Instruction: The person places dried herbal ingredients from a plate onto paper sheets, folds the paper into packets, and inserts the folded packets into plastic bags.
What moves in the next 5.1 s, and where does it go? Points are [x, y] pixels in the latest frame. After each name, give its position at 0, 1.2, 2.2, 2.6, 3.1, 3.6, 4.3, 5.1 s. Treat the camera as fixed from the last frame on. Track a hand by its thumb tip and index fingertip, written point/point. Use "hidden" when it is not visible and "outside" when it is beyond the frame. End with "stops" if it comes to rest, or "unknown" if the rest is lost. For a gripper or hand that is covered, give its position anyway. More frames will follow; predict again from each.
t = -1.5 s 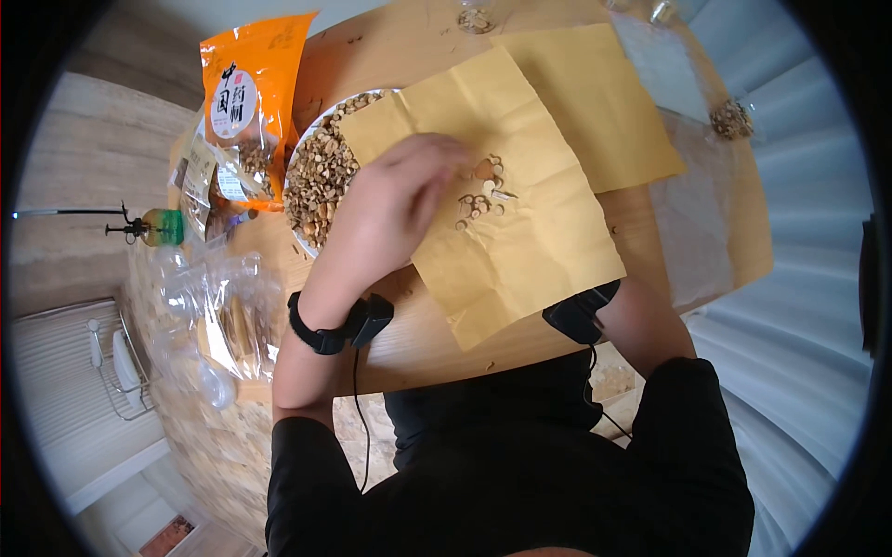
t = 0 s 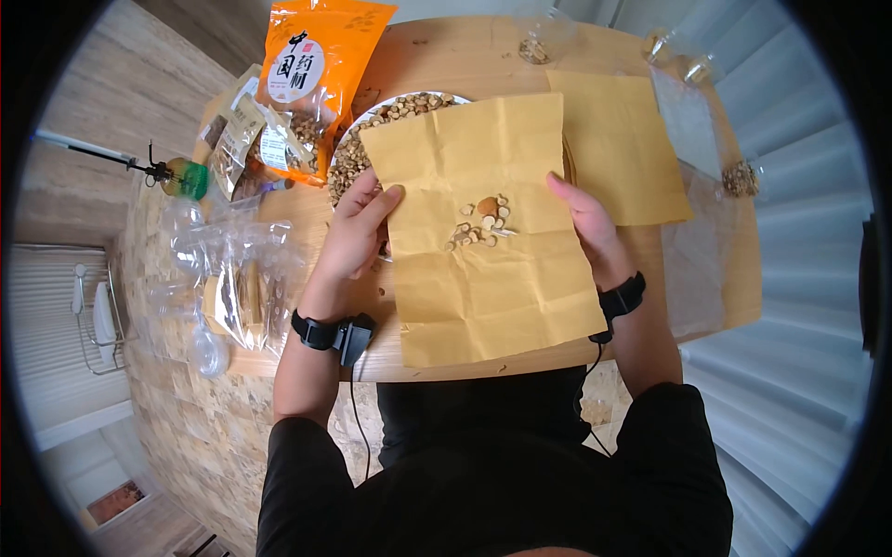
yellow paper sheet with herbs: [484, 230] [473, 242] [486, 247] [485, 253] [485, 246] [482, 206] [472, 175] [463, 192]
left hand: [396, 185]/[406, 165] [408, 210]/[404, 183] [403, 209]/[416, 198] [399, 212]/[412, 197] [402, 209]/[418, 199] [389, 206]/[383, 146] [382, 187]/[383, 200] [387, 185]/[380, 169]
right hand: [550, 176]/[515, 177] [565, 181]/[512, 186] [567, 181]/[530, 189] [551, 200]/[528, 206] [550, 195]/[525, 197] [549, 189]/[526, 174] [529, 206]/[500, 203] [526, 201]/[506, 188]

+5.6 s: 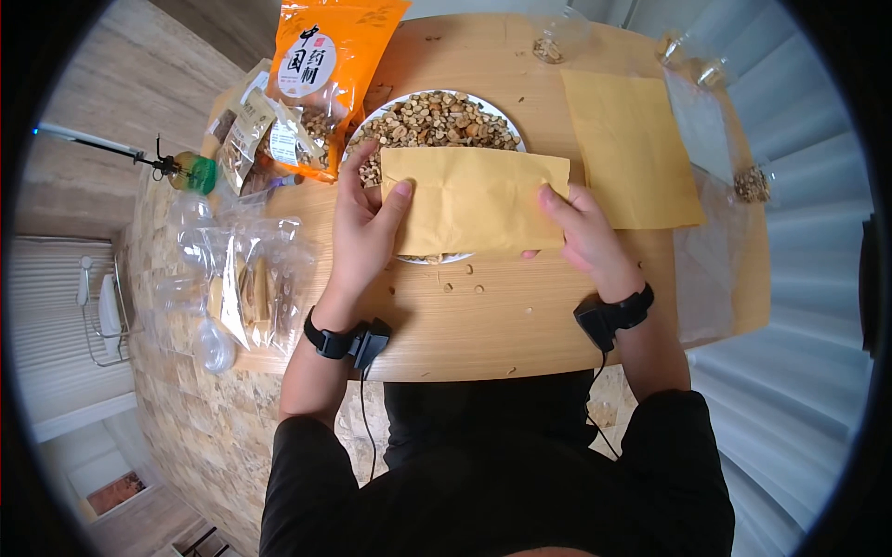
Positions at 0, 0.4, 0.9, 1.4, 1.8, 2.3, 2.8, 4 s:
yellow paper sheet with herbs: [475, 202] [480, 195] [472, 193] [476, 184] [474, 184] [470, 182] [469, 185] [396, 182]
left hand: [404, 186]/[399, 167] [428, 205]/[414, 161] [421, 205]/[414, 170] [413, 200]/[409, 175] [414, 199]/[409, 178] [404, 196]/[398, 188] [390, 153]/[388, 160] [373, 136]/[381, 89]
right hand: [543, 192]/[516, 194] [544, 183]/[545, 150] [534, 206]/[530, 167] [540, 198]/[535, 178] [534, 200]/[531, 179] [532, 204]/[531, 184] [544, 196]/[543, 191] [411, 241]/[390, 228]

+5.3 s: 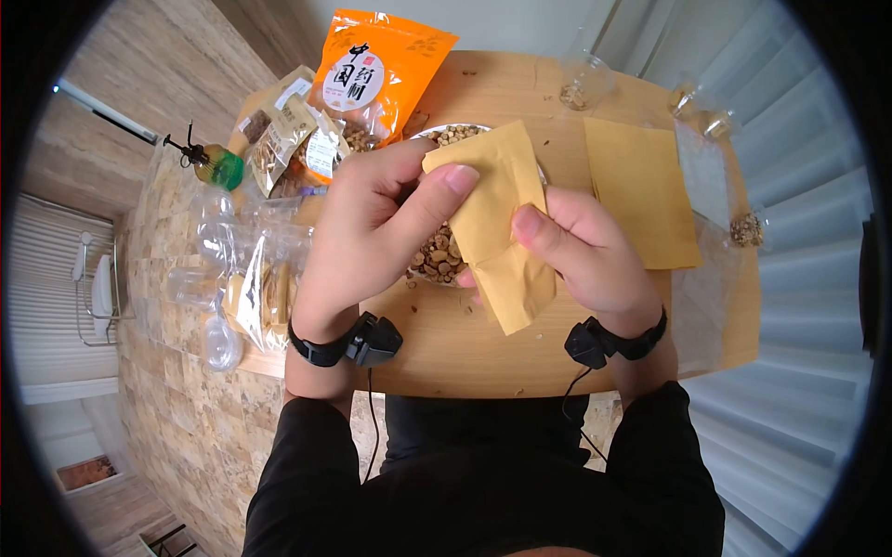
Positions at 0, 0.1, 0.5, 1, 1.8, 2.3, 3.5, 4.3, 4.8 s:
yellow paper sheet with herbs: [498, 223] [491, 239] [524, 184] [523, 165] [521, 178] [503, 170] [516, 184] [427, 217] [430, 224]
left hand: [464, 170]/[449, 205] [464, 178]/[447, 210] [455, 233]/[518, 210] [478, 220]/[502, 202] [528, 287]/[503, 192] [499, 206]/[488, 177] [504, 197]/[501, 213] [399, 221]/[423, 206] [413, 210]/[433, 214]
right hand: [518, 215]/[477, 236] [509, 243]/[478, 257] [540, 178]/[498, 186] [531, 182]/[499, 222] [536, 166]/[511, 171] [520, 197]/[497, 165] [524, 201]/[493, 234] [456, 248]/[473, 274] [699, 229]/[703, 225]

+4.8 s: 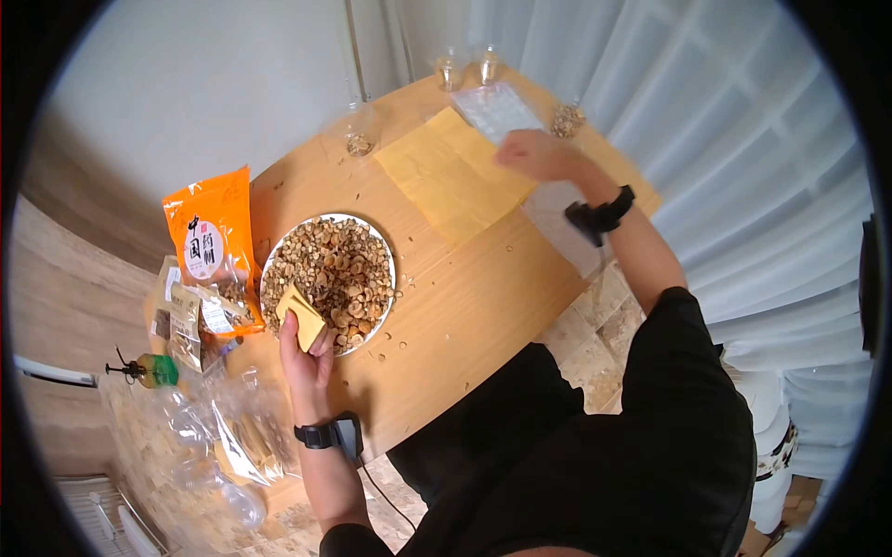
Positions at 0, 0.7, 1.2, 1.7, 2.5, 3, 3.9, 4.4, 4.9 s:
yellow paper sheet with herbs: [301, 316] [320, 318] [332, 331] [323, 289] [284, 281] [314, 326] [318, 333] [319, 330] [327, 329]
clear printed plastic bag: [557, 188] [589, 138] [379, 209] [367, 208] [348, 220] [395, 337] [395, 346] [391, 346] [403, 350]
left hand: [284, 315]/[299, 308] [308, 316]/[298, 283] [324, 322]/[332, 318] [343, 284]/[331, 289] [287, 276]/[288, 278] [320, 341]/[315, 340] [333, 330]/[328, 329] [329, 327]/[323, 323] [335, 339]/[332, 335]
right hand: [501, 161]/[507, 155] [606, 113]/[602, 112] [427, 181]/[419, 175] [394, 230]/[374, 222] [421, 202]/[406, 206] [417, 250]/[381, 261] [384, 279]/[370, 277] [387, 306]/[367, 293] [390, 307]/[382, 295]

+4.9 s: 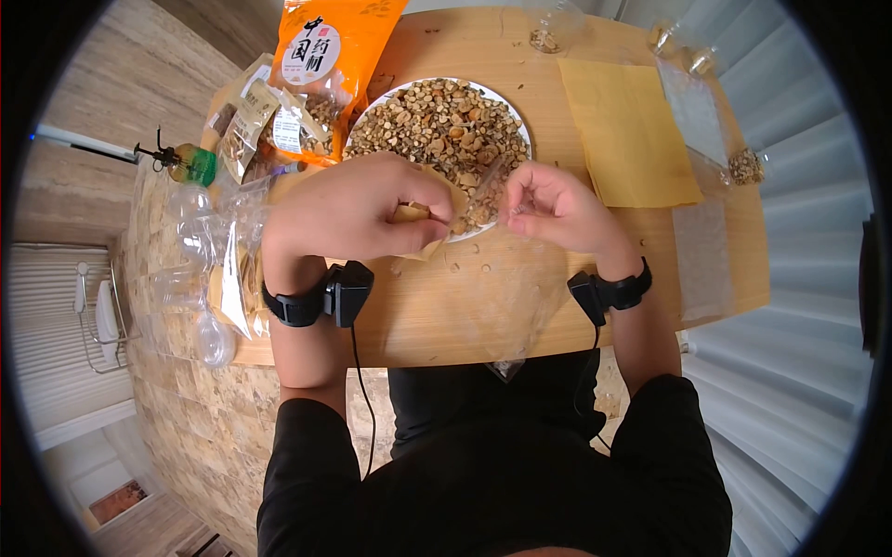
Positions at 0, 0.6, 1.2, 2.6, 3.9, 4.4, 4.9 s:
yellow paper sheet with herbs: [429, 213] [423, 126] [464, 194] [500, 165] [499, 152] [455, 148] [457, 175]
clear printed plastic bag: [488, 278] [458, 265] [464, 256] [527, 97] [446, 75] [443, 93] [443, 137]
left hand: [433, 231]/[430, 223] [428, 140]/[440, 125] [452, 193]/[459, 161] [483, 181]/[449, 57] [458, 235]/[462, 186] [369, 137]/[372, 100] [366, 92]/[369, 97]
right hand: [512, 227]/[512, 209] [514, 222]/[519, 215] [517, 197]/[520, 194] [622, 12]/[623, 9] [486, 212]/[448, 178] [477, 202]/[453, 166] [503, 80]/[460, 88]

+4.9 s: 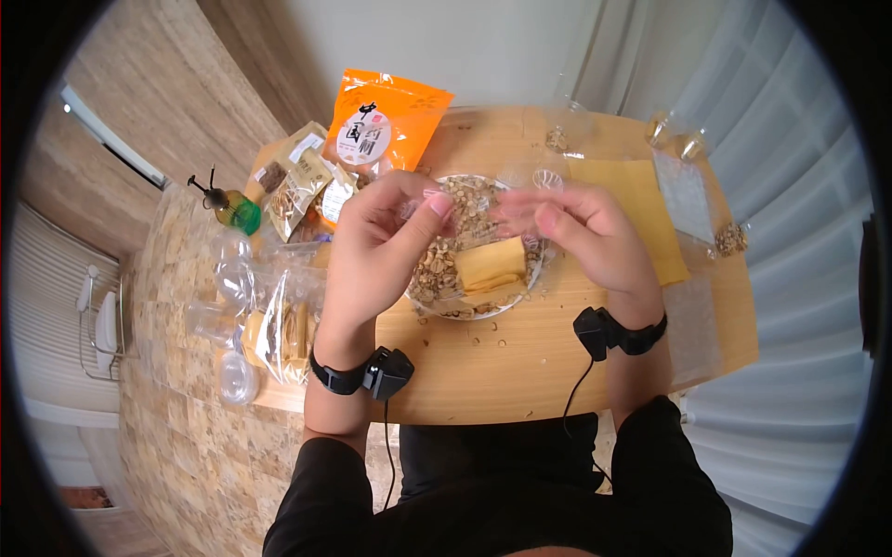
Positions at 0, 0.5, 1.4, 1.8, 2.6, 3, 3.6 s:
yellow paper sheet with herbs: [491, 265] [500, 273] [495, 254] [507, 326] [281, 329] stops
clear printed plastic bag: [488, 237] [489, 251] [483, 239] [482, 301] [284, 305] [291, 308] [291, 308]
left hand: [450, 203]/[449, 206] [430, 194]/[435, 178] [456, 210]/[445, 198] [434, 317]/[438, 293] [244, 283]/[234, 270] [260, 305]/[248, 282] [331, 372]/[330, 361]
right hand: [537, 204]/[505, 204] [571, 186]/[536, 179] [554, 224]/[538, 211] [557, 268]/[537, 251] [552, 307]/[521, 261] [589, 291]/[565, 245] [656, 224]/[663, 217]

